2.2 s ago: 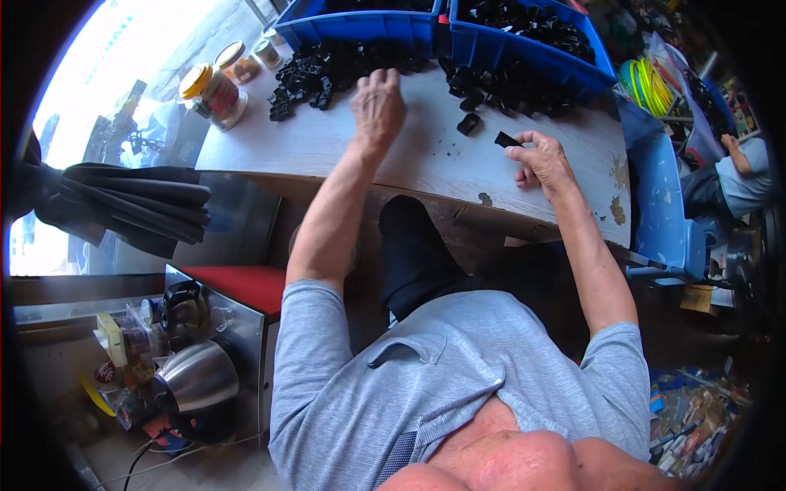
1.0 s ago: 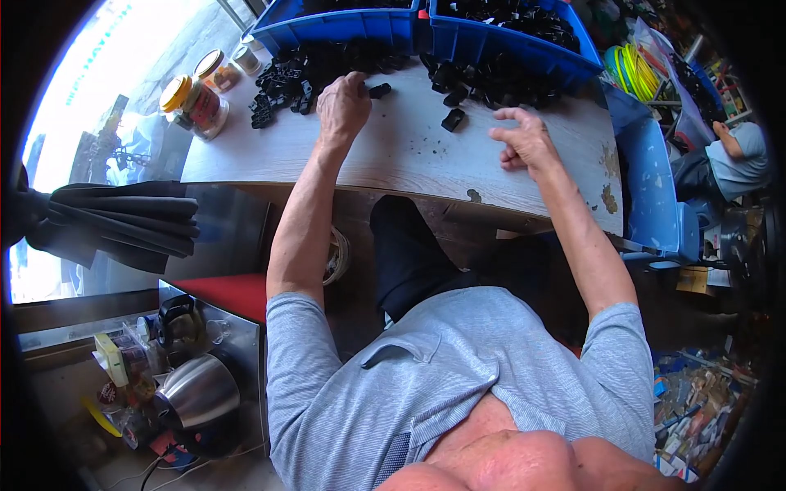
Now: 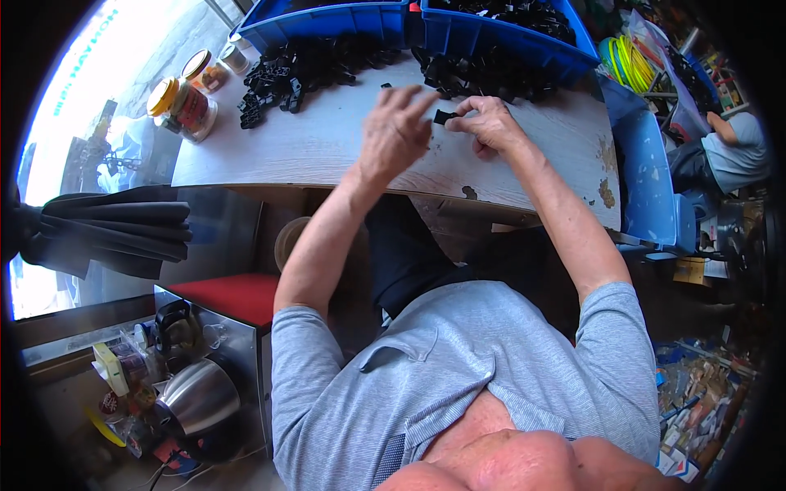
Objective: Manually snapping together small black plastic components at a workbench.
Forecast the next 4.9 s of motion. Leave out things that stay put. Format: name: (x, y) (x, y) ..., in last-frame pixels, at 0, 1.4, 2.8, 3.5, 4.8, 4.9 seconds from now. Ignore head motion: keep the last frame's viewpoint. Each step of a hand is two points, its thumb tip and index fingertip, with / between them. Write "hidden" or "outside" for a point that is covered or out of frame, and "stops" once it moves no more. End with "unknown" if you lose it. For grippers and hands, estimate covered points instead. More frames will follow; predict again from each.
small black plastic insert: hidden hidden (351, 82) (400, 98) (496, 121) (496, 122)
left hand: (424, 119)/(435, 93) (424, 120)/(431, 105) (365, 95)/(360, 84) (392, 110)/(392, 96) (484, 121)/(492, 114) (485, 123)/(491, 115)
right hand: (449, 126)/(457, 117) (457, 136)/(456, 122) (588, 112)/(592, 115) (552, 89)/(555, 99) (506, 126)/(503, 141) (506, 126)/(502, 141)

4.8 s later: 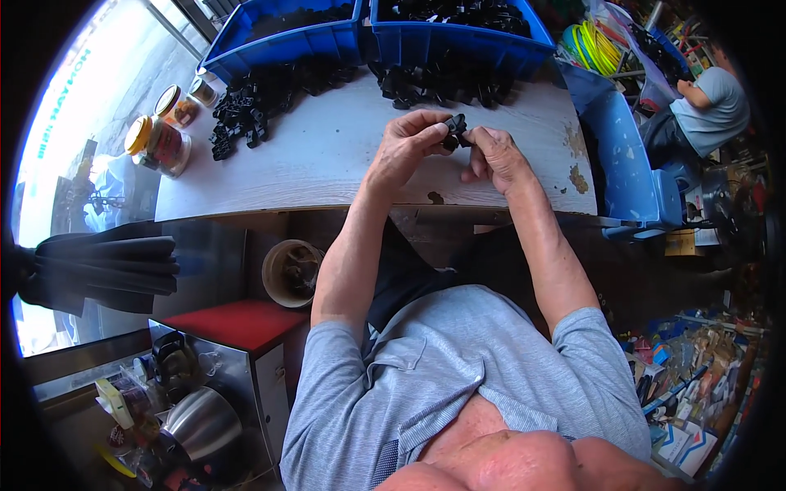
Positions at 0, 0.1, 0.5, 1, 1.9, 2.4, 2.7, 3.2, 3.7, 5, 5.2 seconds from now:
small black plastic insert: (456, 124) (456, 125) (461, 132) (450, 127) (446, 132) (434, 119) (422, 117) (386, 116) (440, 137) (438, 144) (440, 147)
left hand: (444, 126)/(451, 118) (444, 128)/(451, 119) (450, 133)/(458, 127) (434, 127)/(445, 120) (427, 129)/(441, 124) (427, 122)/(429, 114) (417, 122)/(417, 109) (391, 112)/(388, 101) (430, 146)/(436, 128) (431, 153)/(440, 137) (429, 155)/(440, 140)
right hand: (467, 128)/(466, 143) (467, 128)/(466, 143) (470, 125)/(462, 143) (461, 124)/(453, 139) (453, 148)/(451, 147) (457, 144)/(459, 138) (455, 143)/(459, 133) (443, 145)/(449, 135) (441, 150)/(442, 136) stops

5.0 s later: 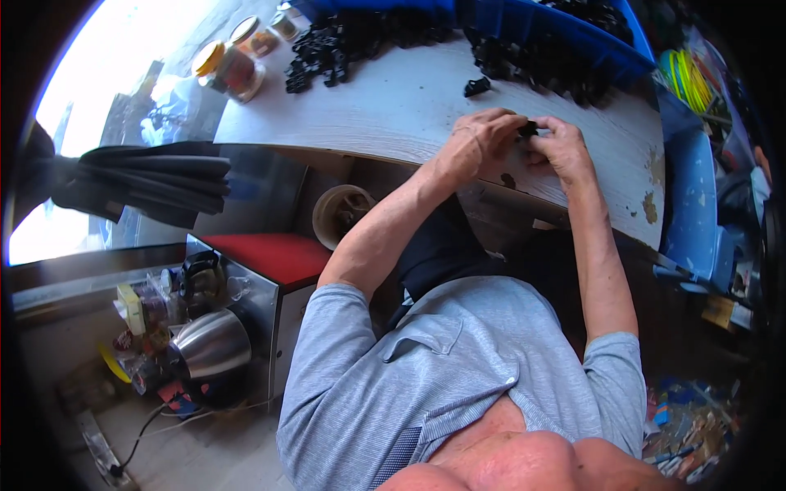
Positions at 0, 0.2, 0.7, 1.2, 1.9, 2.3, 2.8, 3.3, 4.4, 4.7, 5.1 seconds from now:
small black plastic insert: (522, 126) (524, 130) (508, 112) (511, 132) (511, 136) hidden hidden hidden hidden hidden hidden
black plastic clip housing: (531, 130) (530, 132) (515, 144) (515, 144) (516, 140) (515, 141) (579, 128) hidden hidden hidden hidden
black plastic clip housing: (476, 86) (476, 86) (476, 86) (476, 86) (476, 86) (476, 86) (491, 90) (504, 111) stops
small black plastic insert: hidden hidden hidden hidden hidden hidden hidden hidden hidden (437, 75) (416, 73)
left hand: (512, 134)/(525, 120) (510, 135)/(525, 123) (501, 126)/(509, 110) (500, 141)/(505, 125) (500, 145)/(509, 129) (500, 152)/(510, 133) (479, 85)/(473, 84) (428, 51)/(437, 39) (453, 81)/(449, 71) (435, 78)/(433, 71) (417, 76)/(412, 68)
right hand: (529, 137)/(526, 124) (524, 139)/(522, 122) (521, 138)/(519, 125) (525, 147)/(513, 124) (517, 150)/(509, 133) (516, 151)/(514, 134) (582, 138)/(584, 135) (625, 143)/(626, 143) (509, 121)/(521, 116) stops

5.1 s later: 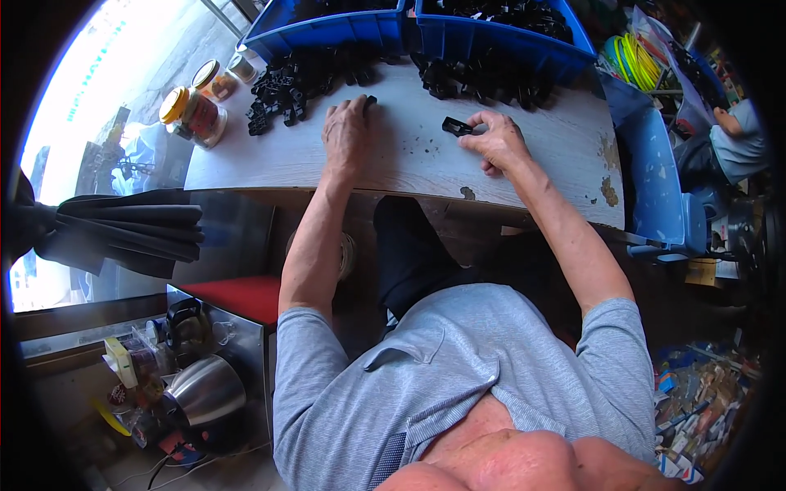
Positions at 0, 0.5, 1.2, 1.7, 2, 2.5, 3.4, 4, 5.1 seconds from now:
black plastic clip housing: (457, 126) (468, 132) (461, 134) (574, 122) hidden hidden hidden hidden hidden
small black plastic insert: (370, 103) (466, 126) hidden hidden hidden hidden hidden hidden hidden
small black plastic insert: hidden hidden hidden (407, 74) (407, 78) (407, 85) (503, 142) hidden hidden
black plastic clip housing: hidden hidden hidden hidden hidden (524, 101) (508, 143) (528, 128) (606, 108)
small black plastic insert: hidden hidden hidden hidden hidden hidden (372, 98) hidden (410, 101)
left hand: (371, 106)/(365, 99) (454, 134)/(462, 119) (426, 105)/(438, 89) (398, 84)/(406, 76) (395, 96)/(402, 85) (403, 98)/(407, 82) (487, 148)/(507, 133) (386, 109)/(399, 84) (404, 111)/(407, 94)
right hand: (462, 142)/(470, 128) (469, 145)/(467, 130) (466, 147)/(470, 134) (572, 127)/(575, 128) (561, 117)/(567, 119) (519, 103)/(532, 103) (507, 155)/(504, 142) (534, 136)/(537, 133) (540, 119)/(543, 112)

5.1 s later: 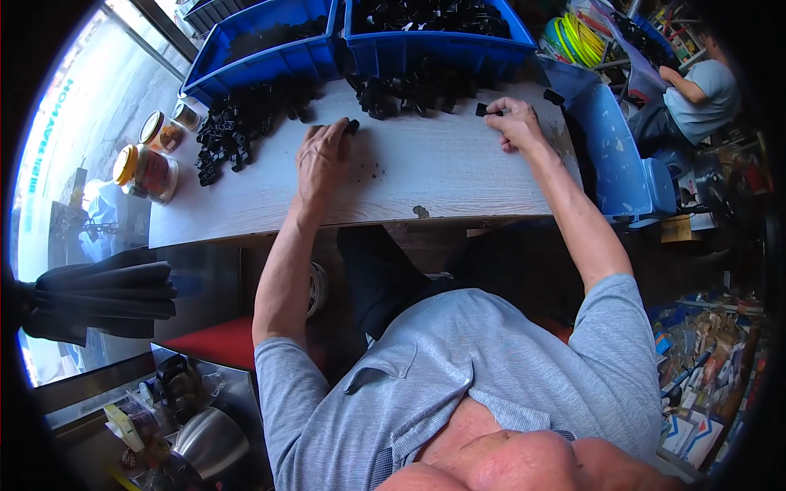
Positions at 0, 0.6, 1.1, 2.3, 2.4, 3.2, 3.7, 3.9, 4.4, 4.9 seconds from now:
small black plastic insert: (351, 126) (450, 132) hidden hidden hidden hidden hidden hidden hidden hidden
black plastic clip housing: (485, 110) (468, 134) (471, 137) hidden hidden hidden hidden hidden hidden hidden
small black plastic insert: hidden hidden hidden (347, 119) (351, 120) (355, 121) (403, 135) (427, 126) hidden hidden
black plastic clip housing: hidden hidden hidden hidden hidden (486, 102) (467, 122) (466, 122) (473, 129) (471, 130)
left hand: (347, 137)/(347, 119) (437, 139)/(443, 123) (449, 143)/(465, 129) (347, 135)/(346, 118) (347, 136)/(346, 119) (350, 129)/(348, 117) (396, 144)/(394, 127) (421, 134)/(419, 118) (456, 133)/(468, 116) (454, 137)/(472, 117)
right hand: (485, 119)/(488, 111) (470, 141)/(470, 130) (470, 146)/(462, 133) (498, 86)/(506, 79) (493, 84)/(500, 76) (492, 104)/(500, 107) (470, 128)/(478, 125) (467, 129)/(471, 116) (475, 139)/(467, 126) (475, 138)/(468, 124)

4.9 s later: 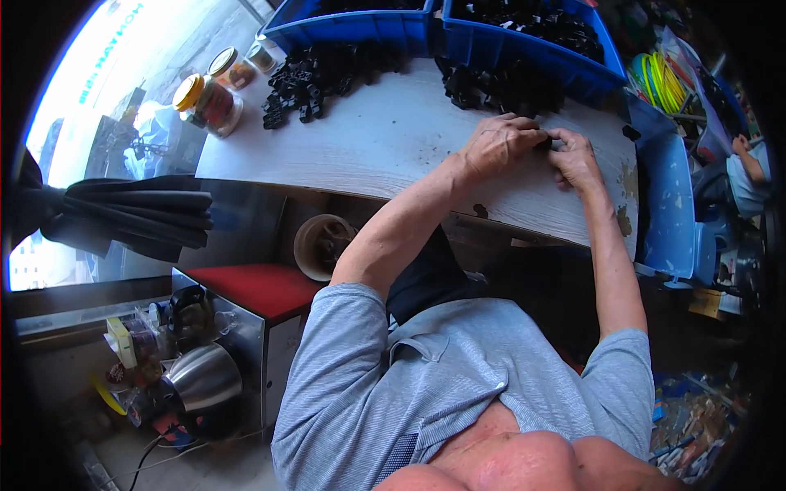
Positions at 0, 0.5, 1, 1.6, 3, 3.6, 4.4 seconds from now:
black plastic clip housing: (545, 144) (546, 146) (577, 151) hidden hidden hidden hidden
left hand: (528, 146)/(550, 131) (522, 155)/(545, 137) (501, 155)/(506, 134) (498, 152)/(503, 140) (495, 153)/(499, 142) stops
right hand: (548, 152)/(543, 137) (542, 154)/(539, 140) (583, 159)/(587, 156) (604, 135)/(615, 124) (572, 149)/(572, 148) (569, 153)/(570, 151) (579, 157)/(579, 153)

